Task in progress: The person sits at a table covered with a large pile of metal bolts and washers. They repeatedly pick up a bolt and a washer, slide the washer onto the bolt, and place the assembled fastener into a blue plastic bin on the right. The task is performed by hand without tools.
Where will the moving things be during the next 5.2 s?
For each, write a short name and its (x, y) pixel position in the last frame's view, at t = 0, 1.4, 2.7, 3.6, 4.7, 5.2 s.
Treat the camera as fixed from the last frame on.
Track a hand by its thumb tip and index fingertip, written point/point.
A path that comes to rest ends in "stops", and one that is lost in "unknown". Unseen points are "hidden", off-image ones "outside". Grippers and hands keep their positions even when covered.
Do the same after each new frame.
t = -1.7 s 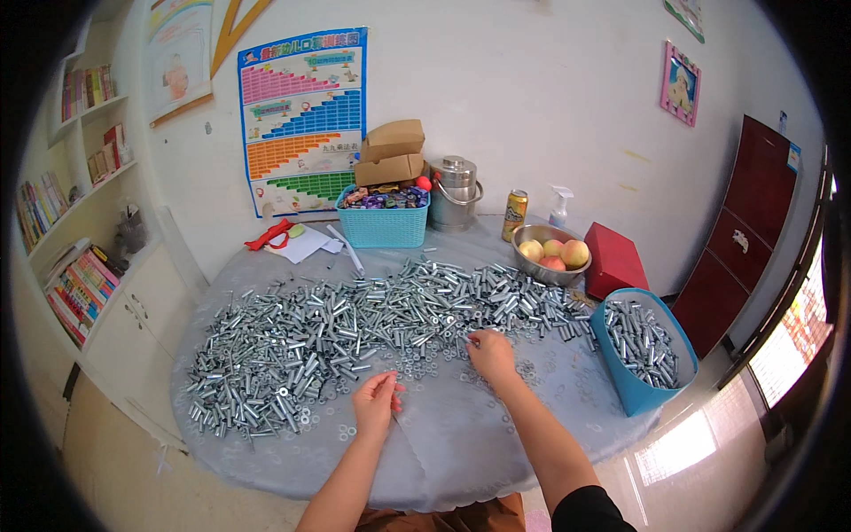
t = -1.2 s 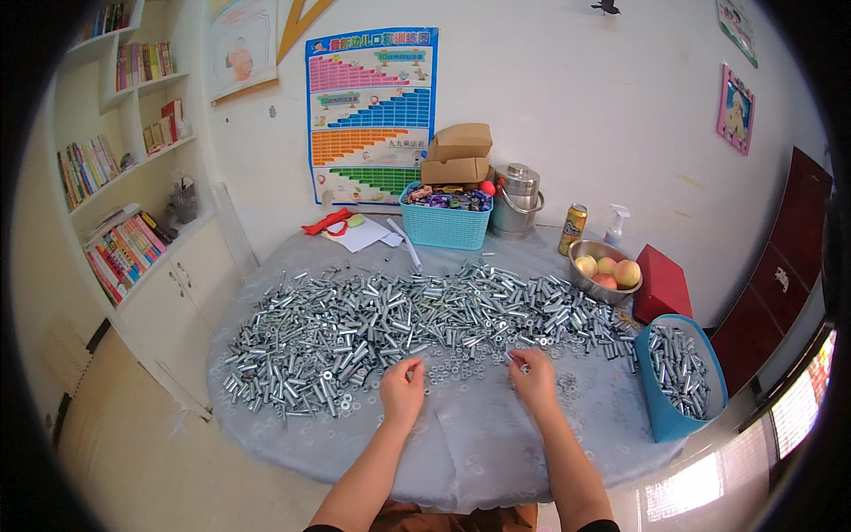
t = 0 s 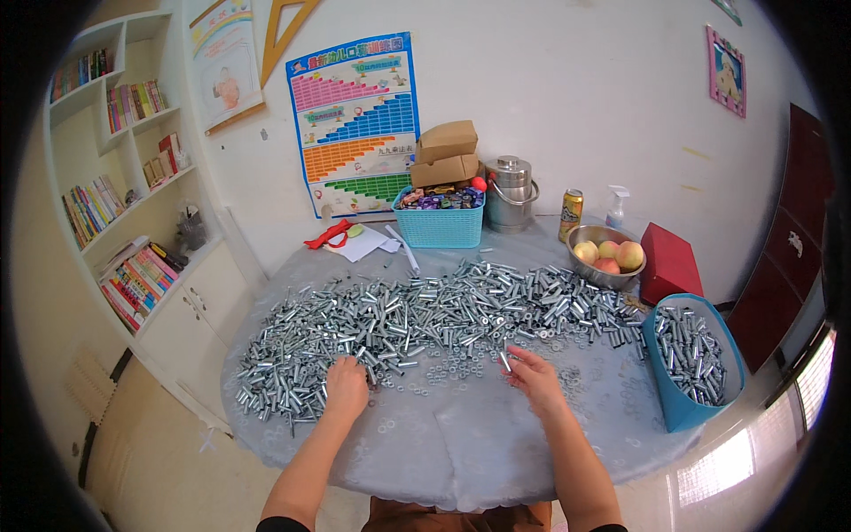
silver metal bolt sleeve: (505, 362) (478, 385) (469, 382) stops
small metal washer: hidden hidden (510, 383) (502, 373) (484, 380) hidden
left hand: (360, 379)/(360, 379) (463, 385)/(470, 383) (456, 384)/(461, 382) stops
right hand: (512, 361)/(509, 350) (481, 390)/(482, 374) (517, 378)/(516, 368) (502, 377)/(503, 371) (490, 385)/(489, 378) (494, 381)/(497, 373)

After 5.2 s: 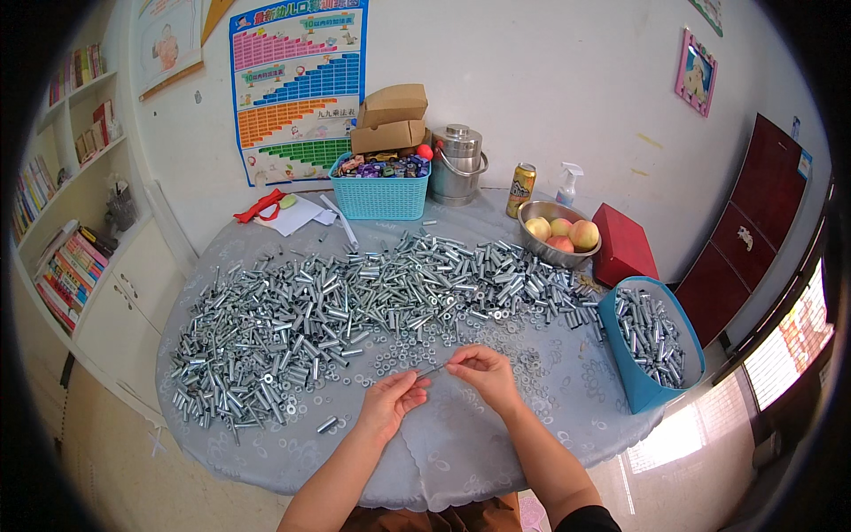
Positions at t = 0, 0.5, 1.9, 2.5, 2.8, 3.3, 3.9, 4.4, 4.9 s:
silver metal bolt sleeve: (424, 375) (428, 378) (430, 376) (420, 370) (422, 368) (428, 372) (666, 341) hidden hidden
silver threaded bolt: (431, 372) (432, 376) (435, 374) (424, 368) (426, 367) (433, 371) (666, 341) hidden hidden
left hand: (409, 376)/(417, 373) (413, 377)/(420, 376) (415, 377)/(419, 372) (402, 372)/(409, 368) (404, 371)/(411, 368) (418, 379)/(420, 365) (406, 372)/(408, 362) stops
right hand: (452, 368)/(454, 360) (446, 373)/(447, 366) (448, 364)/(448, 374) (454, 355)/(441, 367) (459, 350)/(444, 368) (448, 365)/(444, 359) (668, 341)/(670, 333) (496, 333)/(493, 327) (461, 348)/(468, 343)

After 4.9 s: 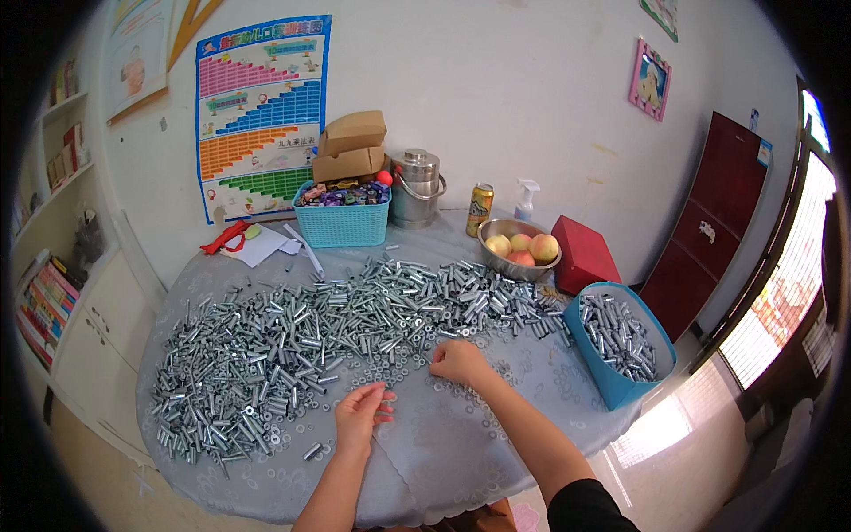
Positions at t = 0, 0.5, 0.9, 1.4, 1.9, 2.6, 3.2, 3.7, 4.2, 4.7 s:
silver metal bolt sleeve: hidden hidden (463, 311) (403, 385) (396, 391) (394, 392) (392, 394) (407, 393) stops
silver threaded bolt: hidden hidden hidden hidden (418, 384) (396, 399) (399, 395) (410, 392) stops
small metal washer: hidden hidden hidden hidden hidden (441, 376) (417, 394) (417, 386) hidden hidden
left hand: (379, 392)/(384, 385) (381, 392)/(386, 386) (382, 393)/(387, 387) (396, 395)/(394, 382) (397, 399)/(393, 390) (398, 400)/(391, 379) (378, 393)/(379, 386) (392, 400)/(394, 397) stops
right hand: (433, 367)/(440, 361) (463, 317)/(470, 317) (461, 321)/(465, 319) (414, 388)/(414, 383) (425, 383)/(422, 378) (446, 381)/(446, 373) (423, 394)/(423, 390) (422, 388)/(417, 379) (440, 383)/(439, 374) (434, 388)/(435, 383)

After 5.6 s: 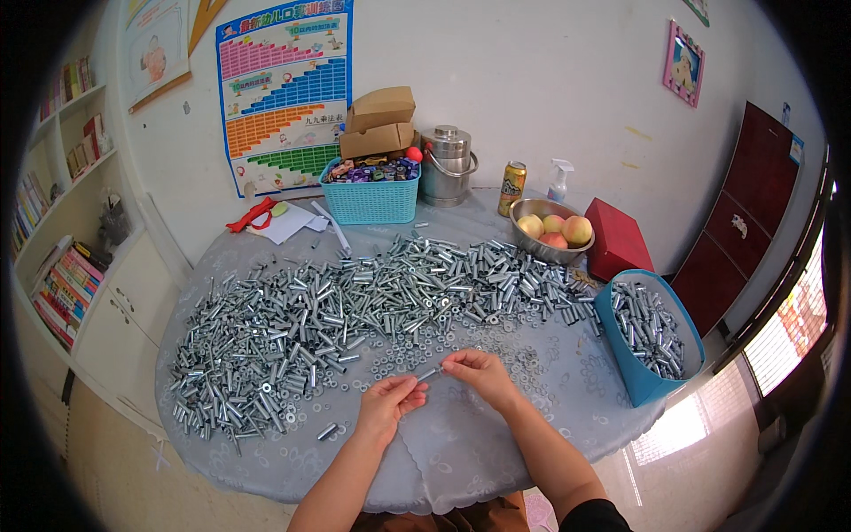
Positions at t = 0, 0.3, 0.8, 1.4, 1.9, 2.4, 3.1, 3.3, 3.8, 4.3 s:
silver metal bolt sleeve: (425, 376) (427, 376) (420, 372) (422, 372) (424, 374) (425, 376) (428, 375) (434, 368) (660, 341) hidden
silver threaded bolt: (431, 374) (431, 374) (425, 369) (427, 370) (429, 372) (429, 374) (432, 374) (439, 367) (660, 341) hidden
small hex nut: hidden hidden (464, 344) (442, 360) (438, 368) (439, 369) (440, 371) (449, 365) hidden hidden
left hand: (411, 381)/(414, 379) (412, 381)/(417, 379) (407, 378)/(412, 374) (407, 378)/(414, 376) (407, 380)/(414, 380) (410, 379)/(417, 378) (412, 379)/(416, 375) (416, 380)/(416, 365) (403, 374)/(407, 365) (402, 366)/(408, 358)
right hand: (448, 366)/(443, 362) (444, 370)/(439, 363) (467, 350)/(468, 339) (448, 367)/(446, 356) (446, 373)/(437, 360) (456, 357)/(444, 373) (445, 368)/(434, 363) (445, 371)/(442, 360) (657, 337)/(656, 335) (512, 366)/(507, 359)

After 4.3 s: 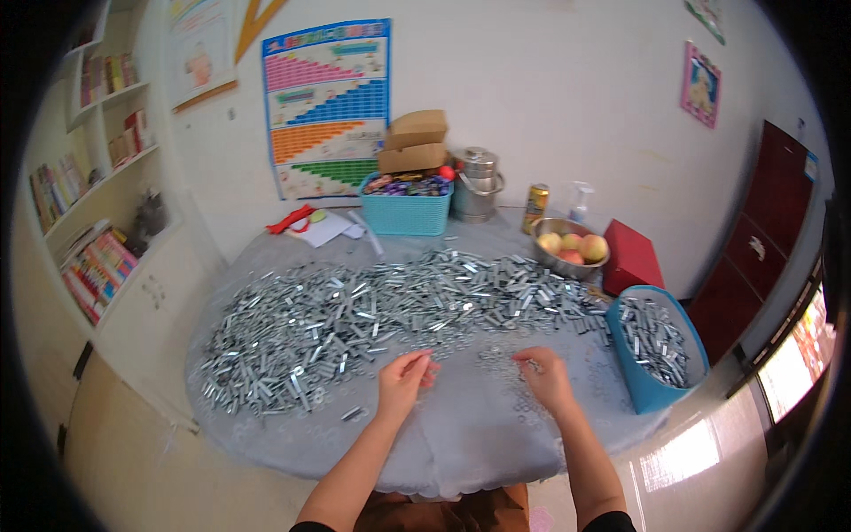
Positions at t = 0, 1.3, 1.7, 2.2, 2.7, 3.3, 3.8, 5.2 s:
silver metal bolt sleeve: (351, 414) (376, 392) (404, 383) (398, 385) (345, 376) (345, 383) (373, 373) (380, 377)
silver threaded bolt: hidden (309, 394) (375, 378) (395, 386) (350, 378) (352, 388) (380, 372) (386, 376)
small metal washer: hidden hidden hidden hidden hidden (368, 411) (410, 372) (392, 375)
left hand: (423, 359)/(429, 353) (317, 392)/(316, 392) (369, 375)/(372, 373) (387, 388)/(393, 377) (337, 366)/(344, 359) (339, 368)/(346, 360) (362, 374)/(371, 370) (366, 379)/(376, 374)
right hand: (522, 366)/(518, 359) (385, 397)/(386, 387) (413, 389)/(416, 378) (404, 394)/(405, 382) (387, 410)/(383, 403) (371, 415)/(370, 403) (414, 372)/(413, 368) (401, 385)/(402, 372)

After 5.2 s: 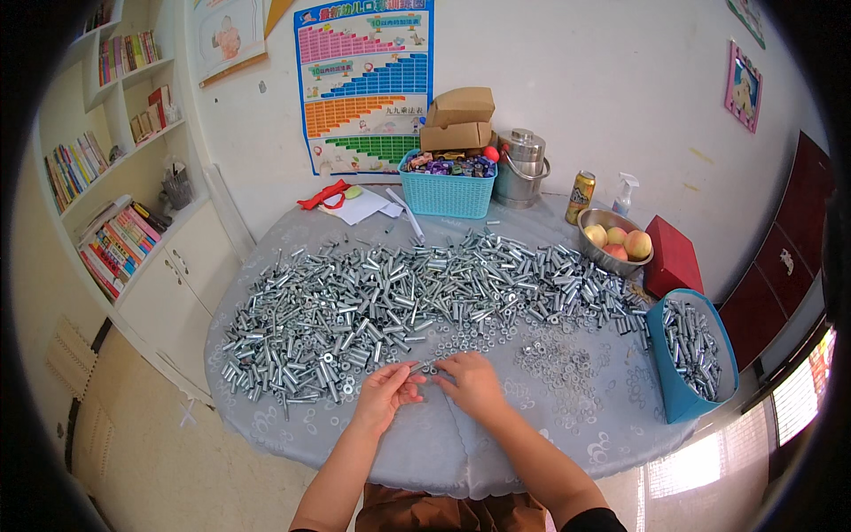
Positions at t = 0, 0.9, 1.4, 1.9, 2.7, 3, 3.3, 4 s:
silver metal bolt sleeve: (419, 368) (430, 377) (418, 370) (433, 376) (694, 376) hidden hidden hidden
silver threaded bolt: (424, 367) (435, 377) (422, 369) (437, 375) (694, 376) hidden hidden hidden
left hand: (403, 369)/(414, 364) (416, 377)/(427, 372) (404, 370)/(414, 366) (421, 376)/(427, 367) (397, 366)/(403, 360) (392, 362)/(398, 355) (361, 349)/(363, 339) (284, 381)/(258, 361)
right hand: (439, 377)/(441, 364) (454, 367)/(454, 381) (454, 367)/(443, 369) (446, 374)/(438, 367) (696, 375)/(696, 370) (614, 353)/(613, 346) (475, 364)/(469, 357) (335, 404)/(336, 384)

